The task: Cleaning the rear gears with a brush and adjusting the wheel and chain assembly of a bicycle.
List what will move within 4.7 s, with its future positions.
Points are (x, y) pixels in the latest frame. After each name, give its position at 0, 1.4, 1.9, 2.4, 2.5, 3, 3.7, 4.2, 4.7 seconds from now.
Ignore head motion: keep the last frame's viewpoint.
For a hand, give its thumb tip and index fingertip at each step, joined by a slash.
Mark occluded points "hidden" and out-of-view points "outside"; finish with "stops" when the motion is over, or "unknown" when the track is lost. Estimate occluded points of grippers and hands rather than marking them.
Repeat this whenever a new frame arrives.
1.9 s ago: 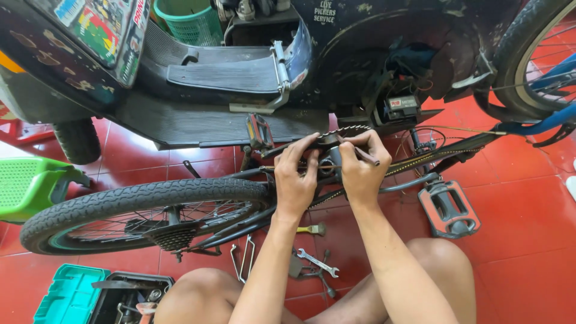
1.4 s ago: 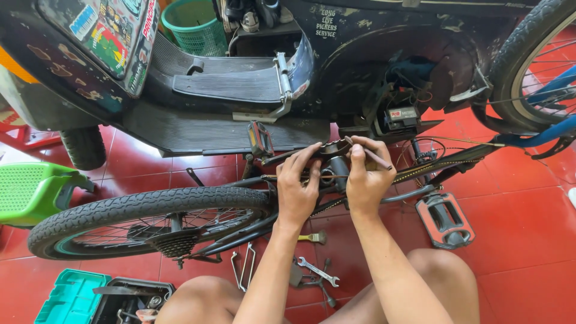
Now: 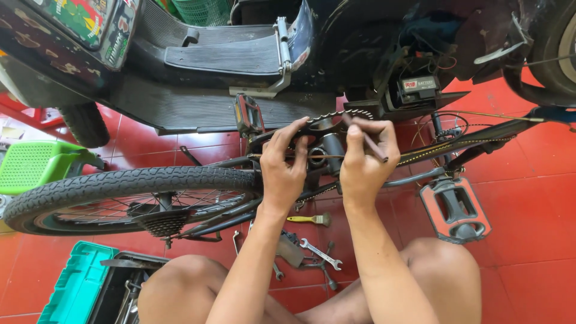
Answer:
thin brown stick tool: (367, 140) (334, 224) (466, 148) (363, 104) (348, 106) (328, 120) (338, 107) (336, 108) (359, 86)
crankset with chainring and pedals: (326, 129) (326, 123) (322, 123) (323, 124) (322, 124) (315, 125) (323, 124) stops
left hand: (306, 136)/(307, 117) (304, 137)/(297, 130) (305, 135)/(301, 119) stops
right hand: (349, 124)/(350, 121) (321, 227)/(317, 213) (460, 164)/(459, 141) (371, 106)/(363, 100) (347, 103)/(350, 100) (318, 108)/(330, 102) (332, 89)/(340, 86) (329, 82)/(332, 78) (355, 52)/(356, 49)

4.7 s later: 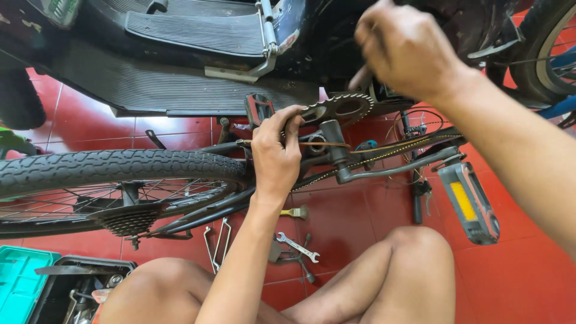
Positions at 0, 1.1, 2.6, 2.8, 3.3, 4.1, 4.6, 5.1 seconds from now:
thin brown stick tool: (364, 72) (381, 110) (395, 118) (382, 112) (405, 109) (385, 130) (377, 134) (369, 127)
crankset with chainring and pedals: (328, 111) (344, 110) (339, 108) stops
left hand: (300, 122)/(302, 108) (311, 118)/(313, 108) (307, 120)/(310, 105) stops
right hand: (364, 34)/(367, 30) (380, 120)/(382, 102) (401, 130)/(398, 109) (383, 121)/(383, 101) (409, 123)/(412, 96) (396, 136)/(386, 118) (380, 135)/(378, 110) (368, 122)/(367, 102)

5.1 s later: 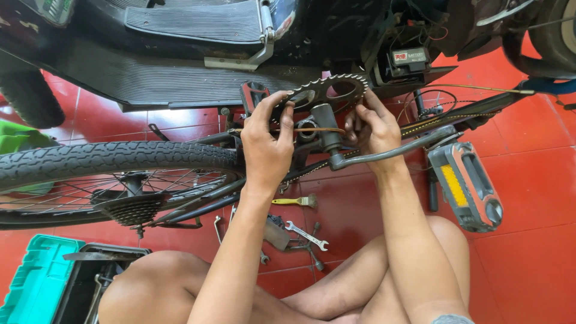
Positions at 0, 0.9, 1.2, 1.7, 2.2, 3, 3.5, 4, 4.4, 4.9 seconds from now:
thin brown stick tool: (363, 110) (360, 106) (356, 92) (354, 101) (355, 105) (352, 93) (354, 108) (354, 107) (356, 111) (364, 112)
left hand: (288, 109)/(291, 94) (284, 106)/(287, 90) (279, 109)/(285, 91) stops
right hand: (360, 105)/(360, 83) (360, 112)/(358, 87) (358, 104)/(352, 77) (357, 109)/(352, 84) (358, 110)/(351, 87) (356, 105)/(351, 75) (358, 113)/(352, 88) (358, 110)/(352, 81) (359, 116)/(355, 89) (369, 114)/(357, 92)

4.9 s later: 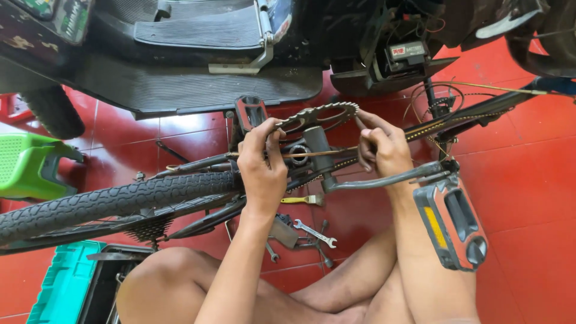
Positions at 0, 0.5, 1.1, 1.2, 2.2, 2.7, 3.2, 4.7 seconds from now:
thin brown stick tool: (362, 129) (383, 105) (380, 110) (364, 122) (365, 118) (386, 103) (385, 104) hidden
black bicycle: (237, 180) (238, 180) (235, 181) (236, 181) (235, 179) (234, 180) (234, 181) (246, 172)
left hand: (274, 131)/(282, 119) (274, 131)/(281, 119) (272, 132)/(280, 121) (273, 132)/(279, 120) (273, 131)/(278, 118) (272, 132)/(278, 119) (272, 132)/(278, 119) (288, 135)/(273, 114)
right hand: (367, 131)/(355, 109) (387, 121)/(385, 92) (387, 125)/(379, 96) (375, 130)/(365, 101) (373, 126)/(360, 96) (392, 121)/(388, 90) (393, 122)/(388, 91) (375, 125)/(364, 106)

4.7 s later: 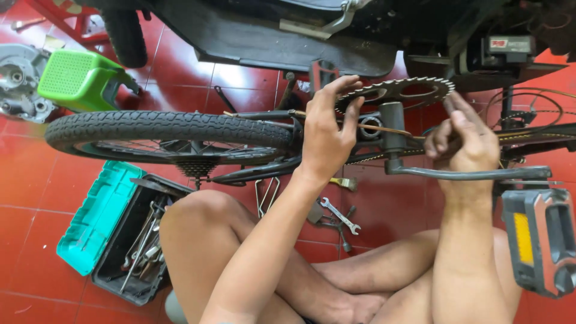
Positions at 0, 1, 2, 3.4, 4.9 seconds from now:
black bicycle: (298, 137) (298, 140) (324, 124) stops
crankset with chainring and pedals: (392, 92) (394, 94) (425, 72) stops
left hand: (361, 105)/(354, 77) (361, 107)/(359, 87) (162, 142)/(157, 133) (206, 170)/(192, 155) (198, 159)/(193, 146)
right hand: (458, 115)/(450, 92) (445, 140)/(445, 105) (363, 217)/(345, 203) (230, 158)/(206, 148) (234, 162)/(217, 154)

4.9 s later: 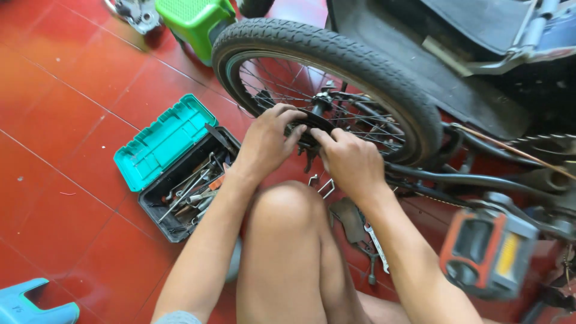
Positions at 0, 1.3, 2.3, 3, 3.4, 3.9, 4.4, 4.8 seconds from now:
black bicycle: (443, 157) (444, 162) (448, 156) (459, 163) (456, 167) (476, 169) stops
low wooden stool: hidden hidden (341, 307) (341, 307) (329, 298) (336, 309) (332, 312) (332, 312)
left hand: (303, 129)/(305, 116) (414, 101)/(416, 81) (402, 116)/(401, 84) (415, 120)/(432, 86) (416, 131)/(430, 100) (395, 97)/(404, 80) (336, 129)/(337, 107) (331, 124)/(330, 116)
right hand: (328, 149)/(318, 134) (335, 139)/(336, 141) (336, 142)/(328, 131) (330, 174)/(321, 164) (313, 267)/(317, 271) (314, 273)/(314, 278) (350, 153)/(348, 141) (362, 144)/(354, 132)

